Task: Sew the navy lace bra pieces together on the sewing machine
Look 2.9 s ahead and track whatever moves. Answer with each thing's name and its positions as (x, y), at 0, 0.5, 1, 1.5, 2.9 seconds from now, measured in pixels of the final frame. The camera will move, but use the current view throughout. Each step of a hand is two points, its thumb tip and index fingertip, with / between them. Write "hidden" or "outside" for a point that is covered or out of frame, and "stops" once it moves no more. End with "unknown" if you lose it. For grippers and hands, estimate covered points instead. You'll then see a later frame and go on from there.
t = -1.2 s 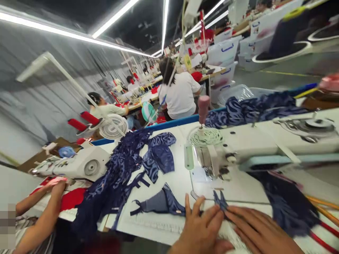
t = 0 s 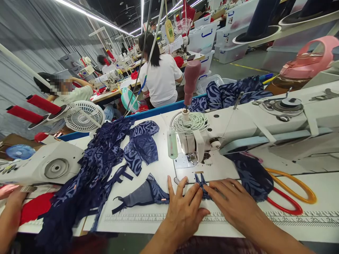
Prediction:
navy lace bra band: (202, 188) (201, 187) (201, 187) (203, 190) (209, 203)
left hand: (207, 210)/(203, 189) (207, 208)/(204, 189) (207, 208)/(204, 189) (191, 188)/(197, 192) (216, 210)/(203, 204)
right hand: (219, 193)/(205, 187) (220, 196)/(202, 186) (218, 195)/(202, 187) (218, 193)/(205, 185) (206, 200)/(197, 178)

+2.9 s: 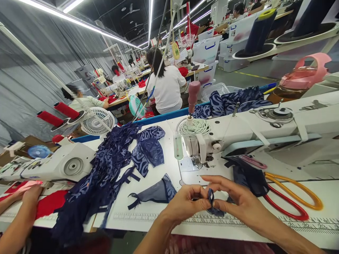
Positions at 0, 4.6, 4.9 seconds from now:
navy lace bra band: (213, 201) (204, 191) (206, 201)
scissors with red and orange handles: (275, 186) hidden (226, 193)
left hand: (219, 205)/(208, 202) (205, 194)/(191, 178) (213, 203)/(198, 182)

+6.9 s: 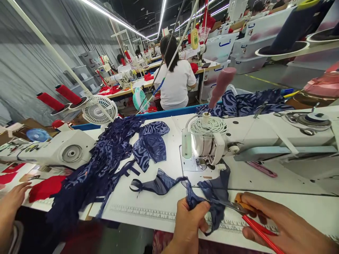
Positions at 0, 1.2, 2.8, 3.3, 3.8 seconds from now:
navy lace bra band: (197, 198) (206, 196) (218, 190) (220, 190) (225, 195)
scissors with red and orange handles: (246, 215) (240, 207) (304, 185) stops
left hand: (208, 198)/(201, 205) (197, 187)/(206, 188) (167, 176)/(169, 169) (136, 188)/(133, 182) (200, 221)/(195, 195)
right hand: (238, 221)/(239, 211) (225, 207)/(225, 201) (242, 200)/(231, 188) (244, 205)/(234, 190) (262, 198)/(244, 192)

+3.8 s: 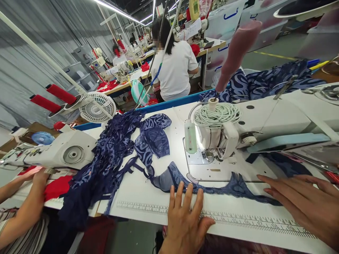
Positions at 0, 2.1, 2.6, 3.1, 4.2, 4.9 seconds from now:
navy lace bra band: (236, 188) hidden (280, 199) stops
navy lace bra cup: (158, 141) (154, 138) (132, 134) (155, 164) (202, 219) (197, 192)
navy lace bra cup: (144, 151) (144, 151) (134, 157) (117, 144) (144, 189) (149, 180)
left hand: (210, 216)/(203, 190) (177, 154)/(172, 152) (121, 123)/(120, 129) (71, 145)/(78, 148) (194, 191)/(200, 196) (200, 165)/(200, 169)

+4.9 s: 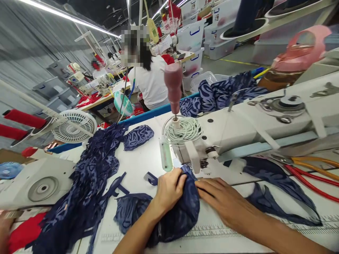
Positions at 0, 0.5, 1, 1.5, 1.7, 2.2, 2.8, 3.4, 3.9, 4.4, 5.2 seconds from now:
navy lace bra band: (257, 200) (257, 200) (257, 200) (245, 197) (244, 198) (237, 210) (239, 207) (239, 209) (231, 203) (231, 216) (222, 207)
navy lace bra cup: (182, 208) (179, 214) (175, 210) (176, 210) (179, 209) (176, 197) (176, 195) (176, 196) (174, 192) (168, 186) (173, 185)
left hand: (183, 176)/(183, 180) (182, 179)/(182, 181) (178, 176)/(177, 177) (181, 177)/(178, 176) (187, 188)/(184, 176) (194, 191)/(191, 175) (194, 186)/(189, 170) (193, 188)/(190, 172) (190, 184)/(188, 169) (178, 197)/(187, 193) (194, 193)/(197, 186)
right hand: (218, 204)/(194, 197) (197, 197)/(191, 196) (199, 196)/(188, 192) (196, 184)/(188, 183) (194, 182)/(188, 180) (205, 177)/(195, 174) (206, 176)/(201, 178) (211, 169)/(202, 169) (211, 172)/(205, 172) (229, 226)/(216, 206) (214, 217)/(201, 202)

